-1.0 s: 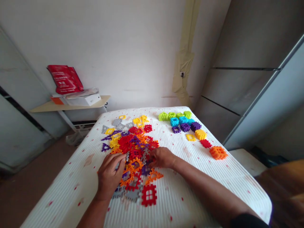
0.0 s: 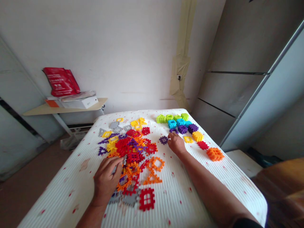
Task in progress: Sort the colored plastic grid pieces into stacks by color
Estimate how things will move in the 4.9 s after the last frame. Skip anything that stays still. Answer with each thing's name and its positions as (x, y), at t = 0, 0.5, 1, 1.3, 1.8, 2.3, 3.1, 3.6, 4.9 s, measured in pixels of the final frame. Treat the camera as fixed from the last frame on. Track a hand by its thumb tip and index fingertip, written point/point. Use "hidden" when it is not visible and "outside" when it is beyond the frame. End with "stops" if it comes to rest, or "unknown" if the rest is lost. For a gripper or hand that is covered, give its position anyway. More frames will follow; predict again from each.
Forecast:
purple square grid piece: (164, 140) (169, 130) (182, 128) stops
purple triangular grid piece: (133, 143) (133, 143) (133, 143) (133, 143) (133, 143) (133, 143) (135, 143) (145, 149) (164, 135)
left hand: (120, 164)/(124, 161) (120, 164)/(123, 161) (121, 165)/(124, 161) (121, 164)/(124, 161) (120, 163)/(124, 160) (129, 144)/(133, 139) (136, 145)/(134, 137) (144, 152)/(143, 140) (134, 149)/(136, 143)
right hand: (170, 140)/(168, 139) (169, 134)/(172, 131) (183, 129)/(186, 129) (182, 129)/(185, 129) (179, 128)/(179, 127) (159, 143)/(160, 146) (159, 143)/(159, 146) (150, 150)/(150, 147) (161, 141)/(161, 138)

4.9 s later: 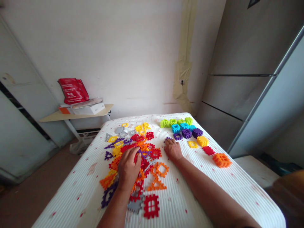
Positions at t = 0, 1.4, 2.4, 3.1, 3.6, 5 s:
purple triangular grid piece: (144, 153) (147, 155) (151, 153) (170, 144) (176, 151) (167, 137)
left hand: (139, 154)/(140, 148) (143, 160)/(147, 153) (145, 156)/(149, 152) (142, 156)/(146, 151) stops
right hand: (165, 146)/(165, 143) (162, 148)/(163, 151) (155, 154)/(155, 152) (176, 144)/(173, 143) (181, 145)/(180, 147) (172, 135)/(170, 137)

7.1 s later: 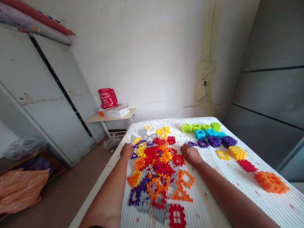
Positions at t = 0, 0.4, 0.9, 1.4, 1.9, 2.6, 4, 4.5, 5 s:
purple triangular grid piece: (134, 146) (133, 149) (156, 150) (167, 154) (173, 153) (177, 160) (189, 143) stops
left hand: (133, 149)/(133, 147) (130, 149)/(130, 148) (152, 153)/(153, 150) (161, 158)/(164, 158) (163, 158)/(166, 152) (167, 161)/(169, 163) (163, 159)/(165, 158) stops
right hand: (183, 150)/(183, 153) (183, 150)/(182, 153) (184, 150)/(183, 153) (173, 152)/(173, 153) (177, 151)/(174, 151) (174, 154)/(172, 154) (191, 143)/(187, 140) stops

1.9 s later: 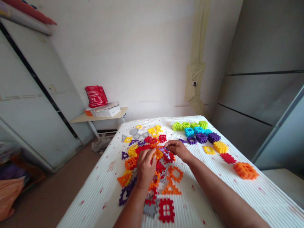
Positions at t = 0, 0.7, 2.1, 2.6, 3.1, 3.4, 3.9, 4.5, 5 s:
purple triangular grid piece: (163, 150) (167, 157) (179, 141) (179, 141) (178, 141) (178, 141) (180, 140) stops
purple square frame piece: (140, 143) (140, 143) (140, 143) (140, 143) (140, 143) (140, 143) (140, 143) (144, 141) (142, 136)
left hand: (153, 156)/(157, 150) (158, 158)/(159, 160) (154, 156)/(156, 156) (154, 156)/(156, 156) (154, 156)/(156, 156) (154, 156)/(156, 155) (138, 147)/(140, 146) (141, 145)/(143, 145) (142, 136)/(141, 138)
right hand: (167, 148)/(165, 148) (164, 151)/(162, 152) (181, 141)/(177, 138) (181, 142)/(177, 138) (181, 141)/(177, 140) (181, 141)/(178, 139) (178, 152)/(178, 154) (179, 156)/(180, 159) (179, 156)/(179, 159)

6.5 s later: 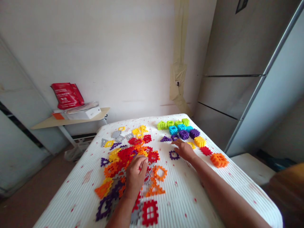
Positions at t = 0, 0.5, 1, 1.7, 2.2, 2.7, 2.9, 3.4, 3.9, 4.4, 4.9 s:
purple square frame piece: (174, 155) (172, 153) (174, 137) stops
purple window grid piece: (115, 146) (115, 146) (115, 146) (115, 146) (115, 146) (115, 146) (115, 146) (115, 142) (151, 150) (154, 155) (169, 148)
left hand: (146, 161)/(148, 161) (145, 161)/(147, 160) (144, 161)/(147, 161) (144, 161)/(147, 161) (129, 153)/(131, 152) (113, 150)/(113, 148) (115, 150)/(114, 147) (112, 146)/(114, 145) (145, 156)/(147, 154) (148, 160)/(151, 157) (143, 157)/(146, 155)
right hand: (177, 148)/(172, 144) (172, 155)/(175, 151) (173, 138)/(175, 138) (174, 139)/(176, 139) (168, 143)/(169, 145) (168, 144)/(168, 147) (168, 144)/(168, 147) (168, 144)/(168, 146) (168, 145)/(167, 147) (159, 155)/(157, 153) (174, 147)/(170, 145)

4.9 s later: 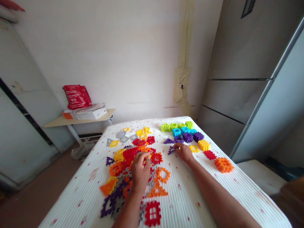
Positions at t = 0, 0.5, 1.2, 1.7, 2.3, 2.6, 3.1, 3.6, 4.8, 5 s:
purple window grid piece: (172, 150) (171, 151) (172, 150) (173, 149) (173, 150) (177, 140) stops
right hand: (178, 150)/(174, 148) (167, 155)/(173, 150) (168, 152)/(173, 149) (170, 153)/(175, 149) (170, 153)/(175, 148) (174, 142)/(179, 139) (174, 141)/(179, 139) (174, 141)/(178, 139) stops

